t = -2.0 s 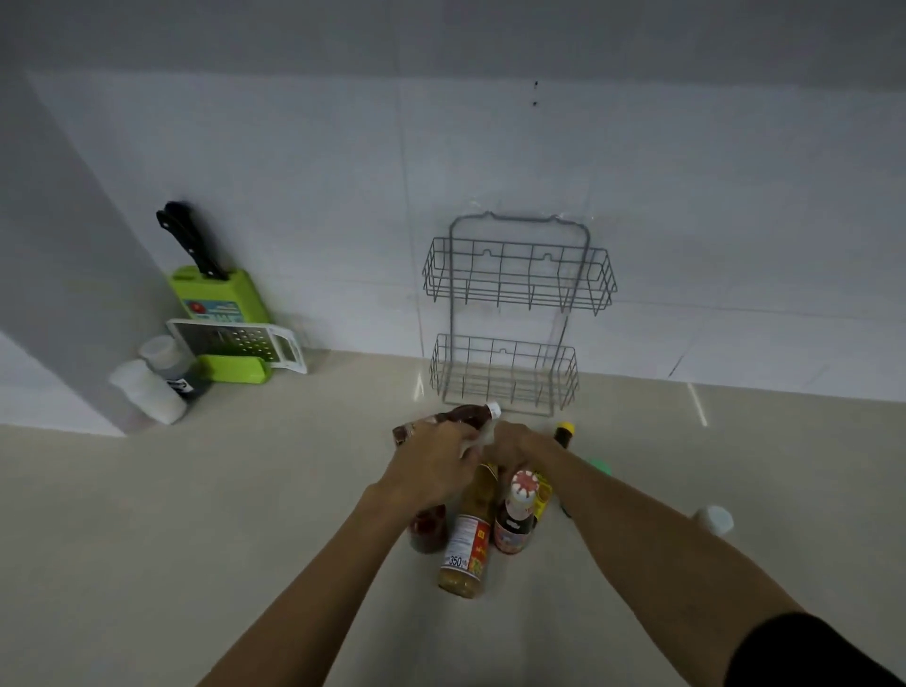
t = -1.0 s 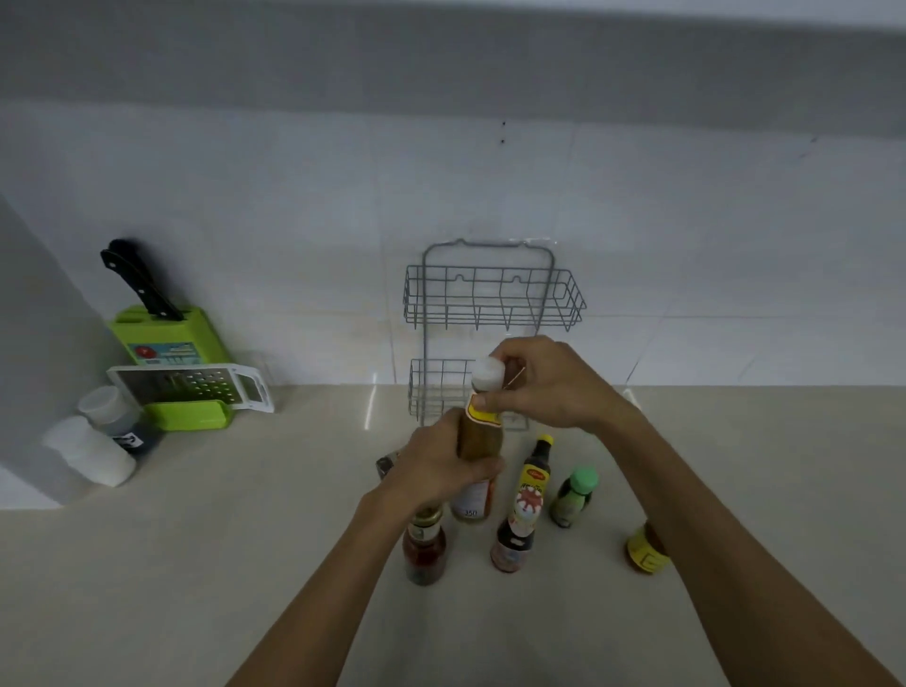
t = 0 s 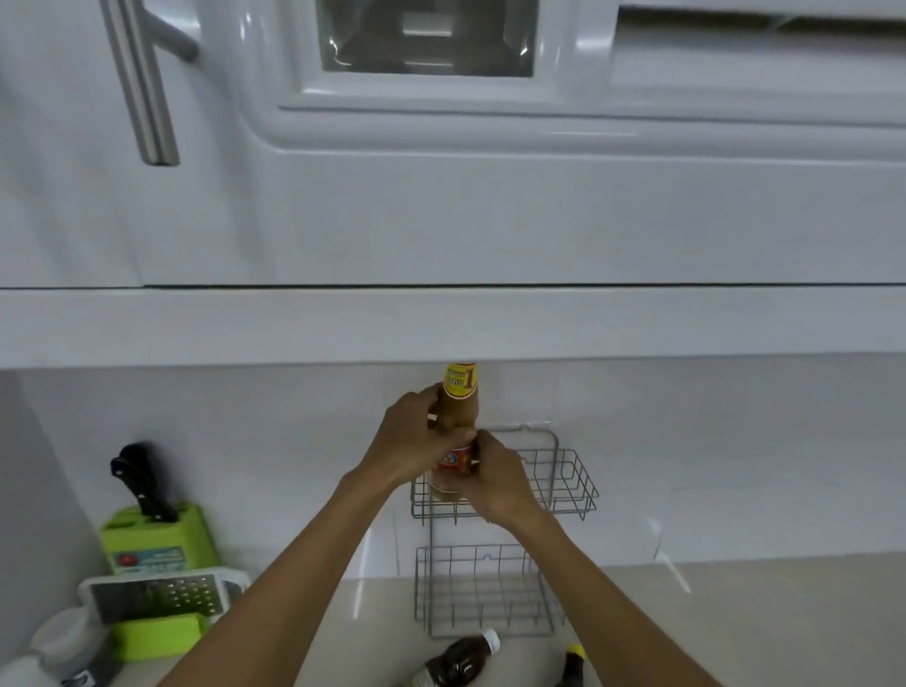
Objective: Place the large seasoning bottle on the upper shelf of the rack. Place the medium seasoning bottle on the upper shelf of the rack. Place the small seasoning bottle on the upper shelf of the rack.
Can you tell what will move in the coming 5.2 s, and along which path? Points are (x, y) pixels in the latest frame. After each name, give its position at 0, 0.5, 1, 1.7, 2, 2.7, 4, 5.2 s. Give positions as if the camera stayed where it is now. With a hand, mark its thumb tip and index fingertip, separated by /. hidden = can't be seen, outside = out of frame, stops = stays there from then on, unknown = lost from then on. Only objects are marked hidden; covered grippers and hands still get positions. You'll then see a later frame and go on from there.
large amber sauce bottle: (456, 419) (432, 426) stops
dark bottle with white cap: (452, 667) (452, 667) (452, 667) (440, 671) (437, 670) (455, 603) (473, 438) (470, 435)
left hand: (474, 431)/(458, 391) (444, 434)/(437, 409) (432, 451)/(401, 418) outside outside (435, 663)/(444, 624) (460, 472)/(442, 480) (528, 677)/(519, 661)
right hand: (435, 479)/(455, 451) (421, 477)/(436, 459) (436, 465)/(461, 453) (453, 659)/(475, 669) (444, 658)/(457, 656) (444, 611)/(472, 581) (462, 451)/(479, 428) (556, 673)/(559, 652)

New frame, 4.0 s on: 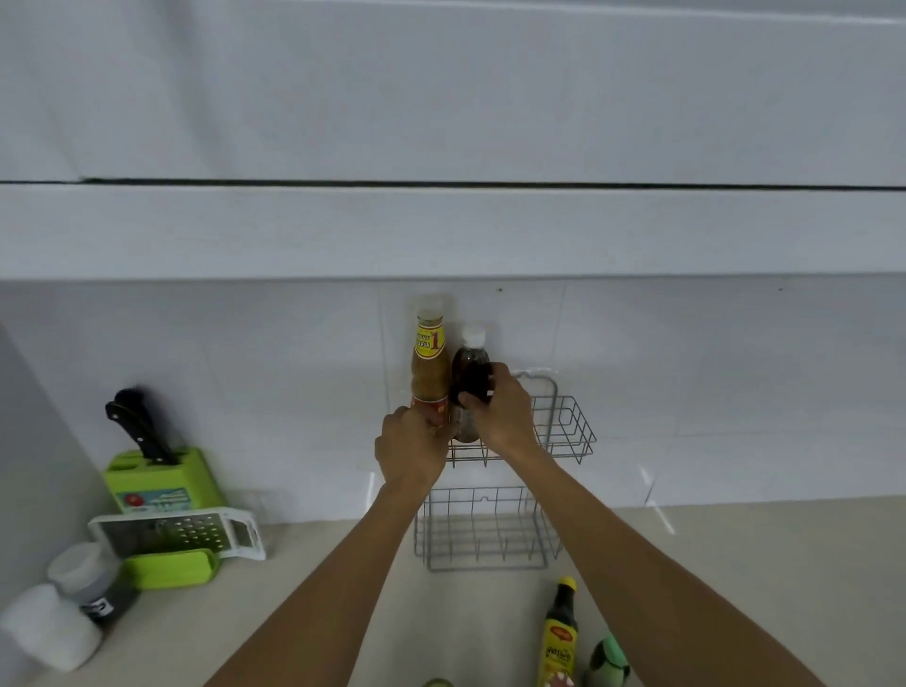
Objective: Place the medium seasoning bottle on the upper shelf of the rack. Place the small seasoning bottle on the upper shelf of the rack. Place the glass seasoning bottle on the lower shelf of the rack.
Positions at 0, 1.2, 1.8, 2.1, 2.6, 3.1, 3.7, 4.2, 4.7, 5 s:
yellow-capped Maggi bottle: (559, 640) (559, 640) (538, 629) (543, 573) (534, 382) (504, 383) stops
red sauce glass bottle with gold cap: (437, 683) (437, 683) (437, 683) (437, 683) (437, 683) (437, 683) (437, 683) (437, 683) outside outside
left hand: (458, 417)/(440, 425) (521, 605)/(513, 591) (508, 603)/(504, 591) (531, 610)/(514, 570) (496, 424)/(485, 400) (475, 441)/(473, 419) (474, 450)/(469, 416) (416, 662)/(427, 610) outside outside
right hand: (460, 397)/(478, 374) (549, 602)/(552, 584) (523, 622)/(543, 598) (534, 586)/(553, 553) (516, 389)/(548, 372) (489, 385)/(518, 371) (503, 418)/(524, 391) (434, 662)/(442, 629) outside outside

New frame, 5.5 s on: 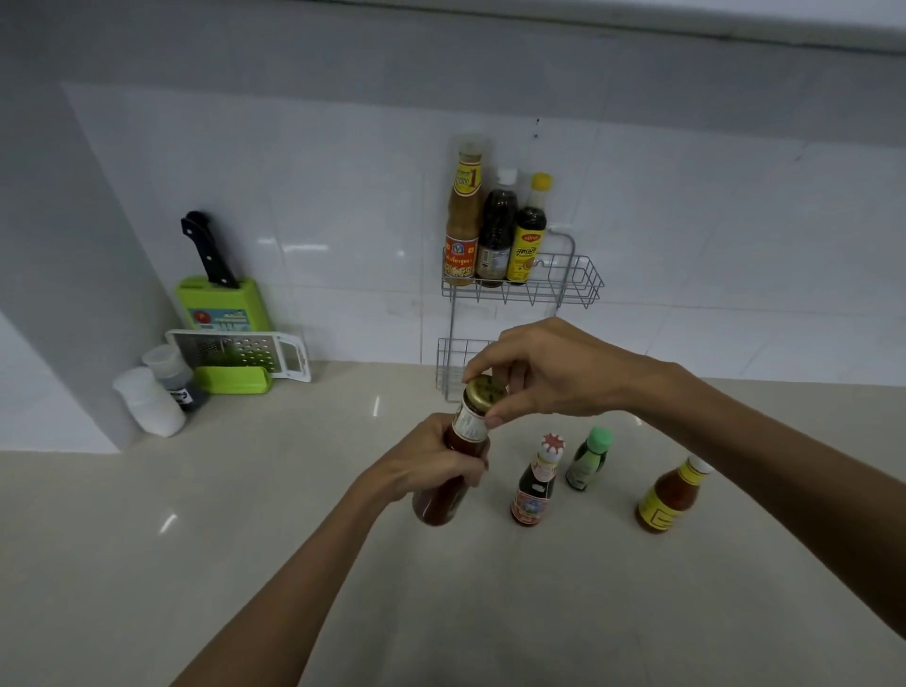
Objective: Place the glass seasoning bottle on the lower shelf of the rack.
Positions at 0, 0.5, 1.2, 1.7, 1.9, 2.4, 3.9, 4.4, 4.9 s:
red sauce glass bottle with gold cap: (459, 453) (464, 444) (444, 432) (464, 368) (460, 341) (458, 343) (453, 350) (454, 346) (454, 339)
left hand: (479, 476)/(483, 463) (483, 461)/(489, 449) (470, 428)/(466, 419) (478, 368)/(463, 356) (471, 352)/(467, 336) (464, 345)/(459, 325) (455, 328)/(450, 314) (467, 321)/(449, 315) (466, 344)/(452, 329)
right hand: (483, 418)/(465, 375) (466, 377)/(494, 366) (453, 327)/(473, 338) (438, 313)/(464, 299) (447, 313)/(469, 310) (469, 338)/(458, 339) (464, 348)/(459, 340) (467, 348)/(455, 340) (495, 350)/(492, 331)

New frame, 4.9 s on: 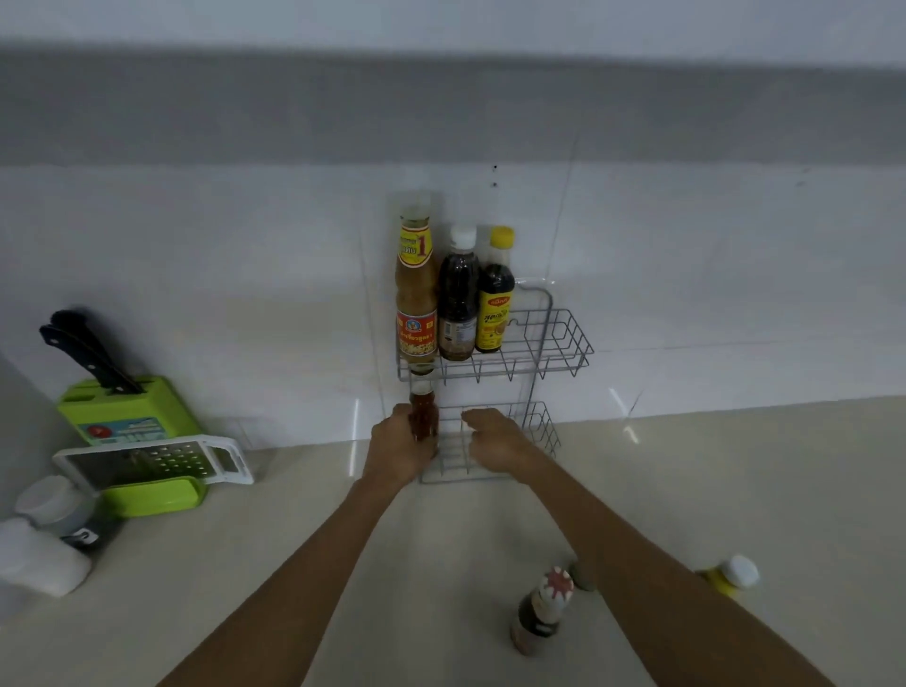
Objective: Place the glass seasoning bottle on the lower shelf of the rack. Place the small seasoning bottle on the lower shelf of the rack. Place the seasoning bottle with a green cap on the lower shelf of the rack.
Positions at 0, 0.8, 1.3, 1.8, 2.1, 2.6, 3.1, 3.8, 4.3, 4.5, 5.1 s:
small dark bottle with red-white cap: (541, 612) (533, 597) (470, 451) (468, 424) (454, 417) stops
small bottle with green cap: (579, 575) (579, 575) (579, 575) (579, 575) (579, 575) (579, 575) (592, 570) (511, 598) (476, 592) (491, 571) (491, 622)
left hand: (437, 438)/(418, 417) (556, 641)/(552, 606) (485, 486)/(483, 455) (457, 440)/(444, 439) (437, 439)/(430, 449) (441, 453)/(435, 449) (561, 565)/(533, 518) (545, 663)/(531, 635) (524, 645)/(505, 615) (531, 632)/(510, 599) (533, 682)/(522, 651)
right hand: (473, 443)/(467, 412) (550, 599)/(541, 568) (467, 461)/(479, 417) (465, 420)/(469, 407) (450, 400)/(460, 396) (471, 403)/(488, 393) (601, 561)/(594, 531) (516, 597)/(499, 537) (493, 603)/(463, 530) (482, 569)/(524, 513) (481, 519)/(524, 547)

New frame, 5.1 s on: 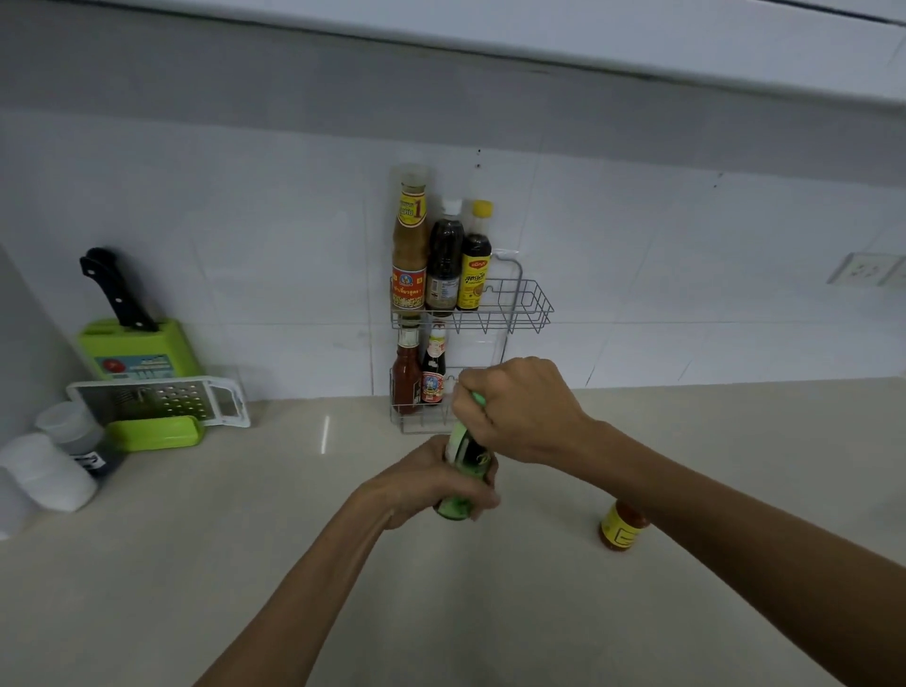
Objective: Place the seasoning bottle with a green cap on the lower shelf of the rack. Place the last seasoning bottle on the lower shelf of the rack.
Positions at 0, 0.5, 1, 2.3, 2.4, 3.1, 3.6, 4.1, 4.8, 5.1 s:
small bottle with green cap: (466, 458) (461, 465) (476, 421) (457, 376) stops
orange sauce bottle with yellow label: (624, 521) (624, 521) (624, 521) (624, 521) (624, 521) (624, 521) (631, 521) (524, 518) (489, 509) (496, 483)
left hand: (495, 506)/(487, 484) (477, 523)/(486, 496) (510, 450)/(475, 419) (436, 382)/(441, 383) (437, 385)/(443, 383) (524, 436)/(523, 429) (596, 513)/(589, 491) (554, 556)/(550, 531) (518, 560)/(527, 529) (548, 507)/(526, 475)
right hand: (460, 387)/(491, 405) (447, 384)/(480, 408) (453, 380)/(492, 398) (452, 377)/(463, 364) (451, 376)/(466, 361) (568, 414)/(560, 410) (649, 480)/(656, 478) (547, 456)/(564, 453) (509, 432)/(563, 435) (505, 398)/(560, 433)

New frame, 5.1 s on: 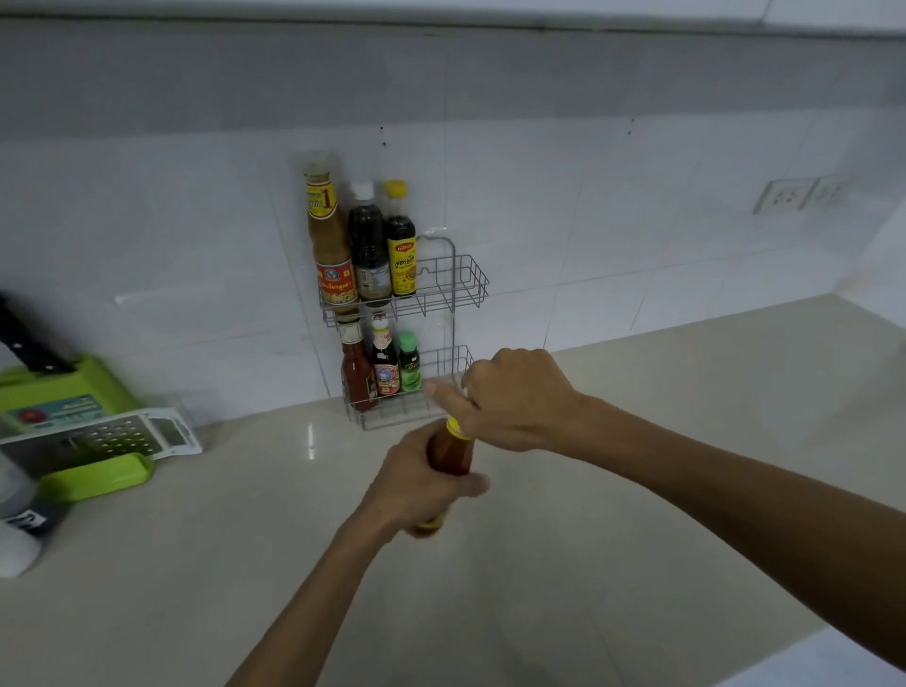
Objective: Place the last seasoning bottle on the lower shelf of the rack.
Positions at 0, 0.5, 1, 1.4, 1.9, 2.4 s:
orange sauce bottle with yellow label: (444, 465) (437, 442) (439, 403) (419, 381) (443, 351) (433, 358)
left hand: (493, 479)/(471, 452) (484, 466)/(466, 440) (477, 414)/(447, 385) (441, 398)/(425, 368) (457, 359)/(437, 333) (425, 369)/(422, 372)
right hand: (430, 380)/(492, 405) (409, 363)/(479, 387) (429, 322)/(472, 347) (467, 394)/(459, 389) (438, 375)/(444, 352) (427, 374)/(441, 356)

